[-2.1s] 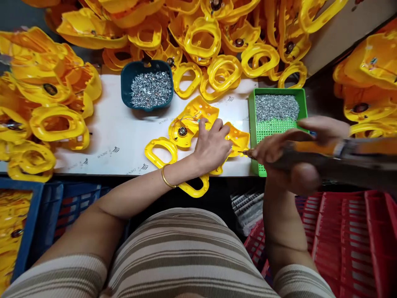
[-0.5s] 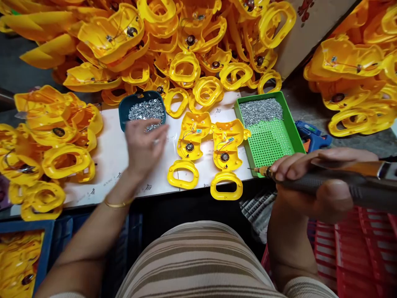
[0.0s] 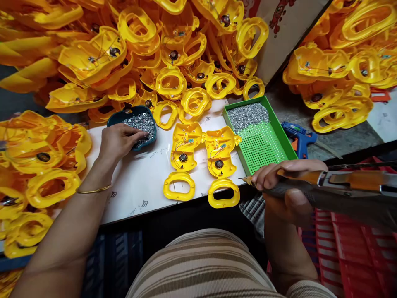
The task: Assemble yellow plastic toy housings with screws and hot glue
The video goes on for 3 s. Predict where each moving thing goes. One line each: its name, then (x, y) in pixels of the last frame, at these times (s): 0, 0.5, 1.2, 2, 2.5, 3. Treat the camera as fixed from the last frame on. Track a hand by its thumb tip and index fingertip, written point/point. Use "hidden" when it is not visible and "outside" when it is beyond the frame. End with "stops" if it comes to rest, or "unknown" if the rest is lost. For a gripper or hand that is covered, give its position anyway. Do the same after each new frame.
grey and orange electric screwdriver: (335, 193) (314, 186) (249, 186) (247, 185) hidden hidden
left hand: (149, 130)/(144, 130) (185, 167)/(191, 161) (211, 183)/(214, 182) (215, 184)/(216, 177) (221, 186)/(217, 174) (220, 185)/(217, 173)
right hand: (289, 192)/(288, 170) (311, 192)/(285, 165) (260, 206)/(246, 175) (255, 197)/(242, 168) unknown

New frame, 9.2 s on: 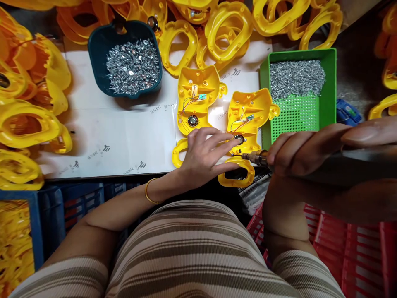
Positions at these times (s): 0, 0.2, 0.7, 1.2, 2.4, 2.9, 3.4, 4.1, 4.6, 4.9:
grey and orange electric screwdriver: (344, 166) (342, 159) (338, 144) (334, 133) hidden hidden hidden hidden hidden (294, 86)
small silver screw: hidden hidden hidden hidden hidden hidden hidden (210, 143) (192, 127) (191, 116)
left hand: (241, 164)/(236, 145) (241, 179)/(238, 163) (239, 187)/(252, 166) (238, 176)/(251, 168) (195, 120)/(198, 108) (147, 60)/(150, 65) (179, 106)/(181, 108) (210, 146)/(213, 145) (211, 148)/(203, 139) (213, 153)/(207, 143)

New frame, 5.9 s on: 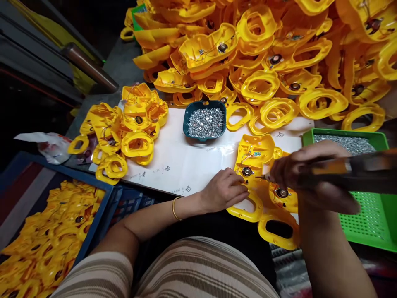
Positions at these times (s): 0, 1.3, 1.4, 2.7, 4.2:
grey and orange electric screwdriver: (347, 172) (366, 202) (360, 201) (316, 204) (313, 166)
small silver screw: hidden (209, 120) (211, 124) (245, 188) hidden
left hand: (249, 193)/(246, 189) (212, 122)/(212, 121) unknown
right hand: (339, 194)/(311, 160) (344, 208)/(338, 184) (359, 206)/(350, 184) (332, 214)/(309, 181) (252, 177)/(255, 171)

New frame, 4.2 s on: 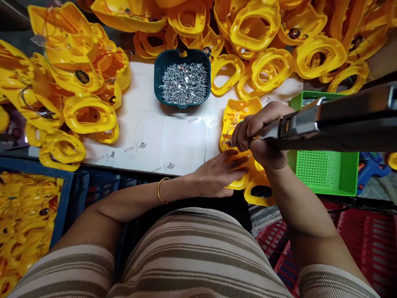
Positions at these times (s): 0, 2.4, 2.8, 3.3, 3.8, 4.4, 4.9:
grey and orange electric screwdriver: (329, 124) outside stops
yellow toy housing with speaker and loop handle: (234, 139) (215, 131) (215, 129) stops
yellow toy housing with speaker and loop handle: (261, 167) (226, 171) (219, 169) (216, 168) (214, 167) (212, 167) (217, 166)
blue hot glue gun: (372, 167) outside (307, 208) (298, 204) (300, 206) (302, 207) (305, 164)
left hand: (234, 187)/(247, 171) (223, 179)/(248, 157) (243, 191)/(252, 149) (245, 191)/(252, 151) (245, 191)/(252, 152) (246, 191)/(253, 152) (253, 145)/(254, 98)
right hand: (249, 144)/(250, 138) (322, 258)/(316, 232) (289, 218)/(274, 207) (282, 216)/(273, 218) (283, 218)/(282, 235) (285, 219)/(287, 232) (283, 174)/(271, 168)

